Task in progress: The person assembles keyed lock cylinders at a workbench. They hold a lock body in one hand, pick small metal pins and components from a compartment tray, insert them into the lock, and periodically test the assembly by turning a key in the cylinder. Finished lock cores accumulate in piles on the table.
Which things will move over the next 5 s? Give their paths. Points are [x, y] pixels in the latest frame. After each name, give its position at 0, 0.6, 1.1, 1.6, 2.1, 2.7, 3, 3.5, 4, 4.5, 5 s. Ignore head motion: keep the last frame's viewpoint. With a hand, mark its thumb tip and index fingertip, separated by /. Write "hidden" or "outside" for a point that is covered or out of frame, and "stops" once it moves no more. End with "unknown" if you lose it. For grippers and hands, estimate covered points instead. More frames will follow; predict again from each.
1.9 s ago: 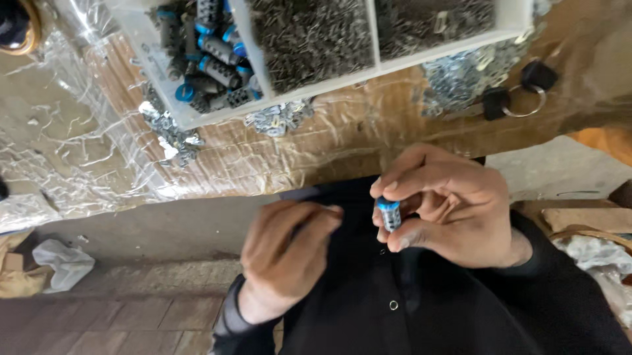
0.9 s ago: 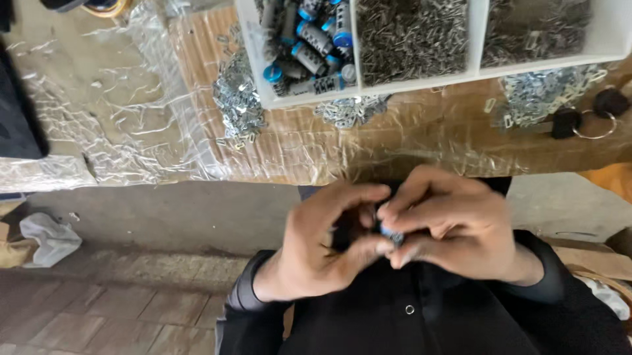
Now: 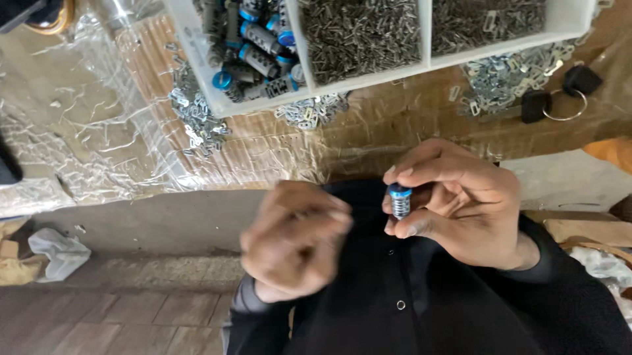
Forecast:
blue-capped lock cylinder: [400, 201] [470, 191] [479, 204] [410, 203] [414, 209] [445, 234] [604, 179] [406, 203] [392, 208] [424, 249] [401, 255]
pair of black-headed keys on a ring: [561, 98] [561, 98] [561, 98] [561, 98] [561, 98] [561, 98] [561, 98] [372, 192] [342, 210] [435, 291] [409, 287]
left hand: [335, 210]/[334, 216] [310, 197]/[305, 203] [368, 165]/[373, 144] [364, 234]/[370, 222] [403, 217]/[407, 217] [454, 251]/[462, 232] [504, 164]/[544, 131] [384, 216]/[360, 195] [356, 234]/[336, 220] [408, 289]/[410, 288] [403, 280]/[384, 285]
right hand: [406, 222]/[405, 175] [462, 215]/[480, 170] [474, 227]/[492, 182] [415, 228]/[415, 184] [415, 232]/[419, 189] [457, 253]/[453, 220] [599, 197]/[616, 160] [420, 203]/[414, 167] [407, 207]/[397, 179] [436, 261]/[432, 230] [414, 267]/[421, 249]

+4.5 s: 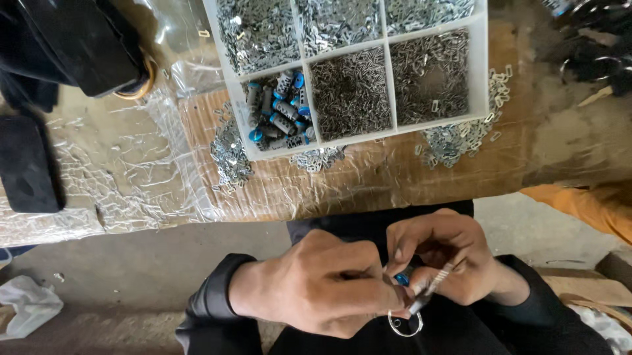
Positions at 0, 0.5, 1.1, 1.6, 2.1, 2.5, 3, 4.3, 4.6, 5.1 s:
blue-capped lock cylinder: [405, 275] [387, 284] [396, 240] [380, 256] [384, 268] [387, 276] hidden hidden hidden [378, 245]
pair of black-headed keys on a ring: [413, 307] [394, 310] [378, 280] [368, 261] [374, 272] [377, 278] hidden hidden hidden [364, 249]
left hand: [392, 306]/[392, 303] [389, 303]/[372, 307] [370, 262]/[373, 237] [367, 269]/[342, 260] [369, 289]/[365, 271] [369, 290]/[356, 275] [367, 280]/[362, 266] [385, 266]/[402, 292] [409, 252]/[412, 280] [363, 250]/[370, 235]
right hand: [415, 285]/[410, 259] [397, 292]/[403, 279] [396, 246]/[402, 217] [386, 265]/[394, 261] [387, 281]/[390, 284] [391, 281]/[398, 281] [391, 276]/[399, 275] [409, 292]/[396, 285] [406, 282]/[400, 279] [392, 248]/[393, 260]

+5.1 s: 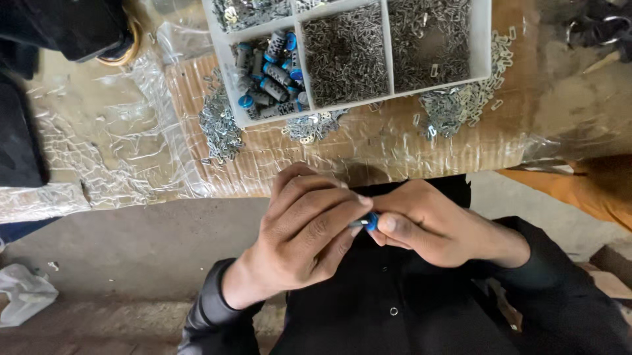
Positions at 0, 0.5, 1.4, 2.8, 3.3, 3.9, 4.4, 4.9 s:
pair of black-headed keys on a ring: [357, 223] [340, 226] hidden hidden hidden hidden hidden hidden
blue-capped lock cylinder: hidden hidden hidden hidden hidden [280, 49] [384, 16] [393, 30]
left hand: [357, 225]/[364, 207] [369, 237]/[370, 200] [100, 106]/[88, 121] [47, 155]/[56, 163] [129, 136]/[111, 129] [273, 59]/[267, 32] [333, 71]/[327, 58] [349, 60]/[344, 47]
right hand: [386, 223]/[388, 238] [397, 213]/[382, 236] [331, 247]/[335, 242] [329, 212]/[332, 203] [396, 283]/[397, 259] [352, 60]/[355, 51] [393, 26]/outside [403, 32]/[391, 2]

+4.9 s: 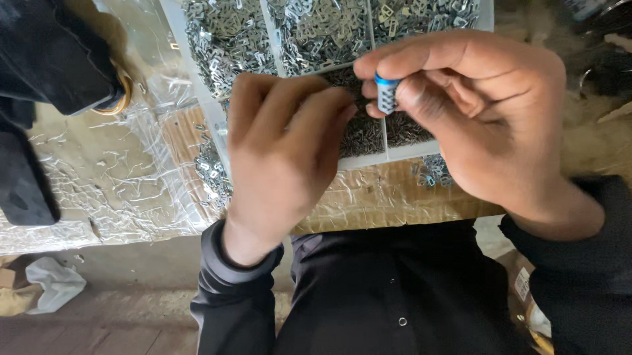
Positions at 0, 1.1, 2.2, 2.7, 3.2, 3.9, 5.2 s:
blue-capped lock cylinder: [387, 93] [381, 93] [380, 91] [381, 92] [378, 108] [397, 87] [378, 109]
left hand: [343, 110]/[337, 103] [357, 105]/[341, 94] [353, 105]/[342, 99] [360, 109]/[349, 101] [360, 127]/[347, 116] [359, 112]/[348, 101] [358, 120]/[347, 112]
right hand: [397, 94]/[384, 66] [379, 111]/[386, 70] [382, 111]/[393, 64] [385, 110]/[394, 60] [383, 117]/[398, 76] [391, 118]/[400, 65] [380, 124]/[395, 81]

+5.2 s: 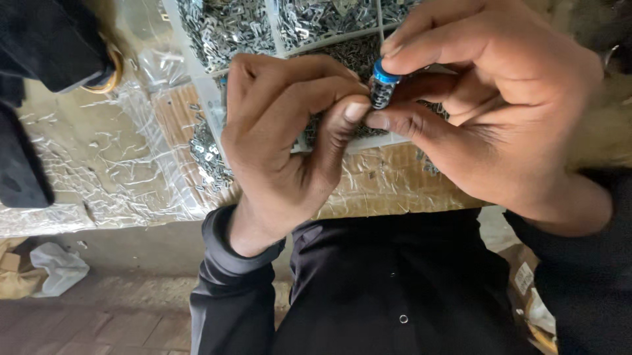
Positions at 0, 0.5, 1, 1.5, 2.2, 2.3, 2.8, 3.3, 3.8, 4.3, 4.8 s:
blue-capped lock cylinder: [383, 85] [383, 96] [394, 63] [383, 89] [386, 65] [384, 70] [380, 93] [382, 96] [379, 104] [377, 121] [394, 71]
left hand: [360, 97]/[349, 87] [362, 117]/[333, 105] [362, 91]/[350, 86] [352, 107]/[333, 100] [353, 82]/[345, 79] [345, 83]/[336, 79] [354, 107]/[332, 101] [352, 112]/[318, 94] [348, 110]/[314, 100] [360, 121]/[327, 95] [352, 89]/[337, 77]
right hand: [385, 102]/[402, 51] [378, 117]/[396, 82] [387, 89]/[410, 31] [389, 99]/[406, 62] [383, 89]/[399, 36] [392, 90]/[405, 41] [391, 98]/[404, 75] [376, 105]/[400, 76] [376, 110]/[396, 88] [386, 119]/[400, 95] [394, 89]/[409, 36]

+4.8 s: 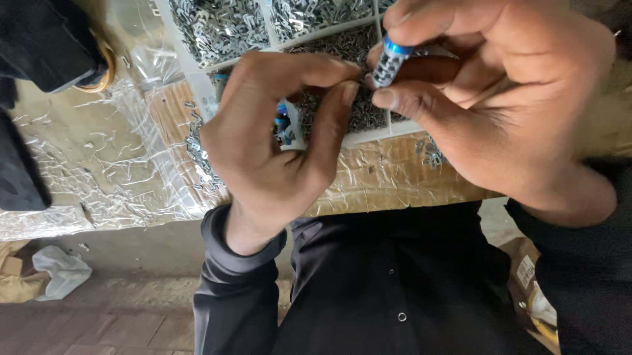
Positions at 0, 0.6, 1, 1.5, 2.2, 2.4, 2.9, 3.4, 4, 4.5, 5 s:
blue-capped lock cylinder: [391, 61] [391, 99] [394, 49] [470, 204] [432, 211] [448, 203] [497, 165] [453, 214] [441, 246] [430, 242] [389, 241]
left hand: [348, 81]/[332, 68] [366, 111]/[322, 94] [354, 80]/[351, 61] outside [504, 74]/[546, 43] [305, 200]/[311, 193] [427, 163]/[440, 155] [343, 190]/[346, 188] [381, 187]/[389, 174] [339, 199]/[339, 179] [353, 199]/[327, 160]
right hand: [391, 80]/[405, 24] [384, 109]/[414, 72] [379, 84]/[406, 15] [459, 223]/[481, 192] [424, 227]/[441, 206] [436, 220]/[455, 196] [478, 183]/[518, 154] [440, 233]/[465, 206] [431, 263]/[448, 238] [424, 263]/[437, 235] [384, 262]/[389, 232]

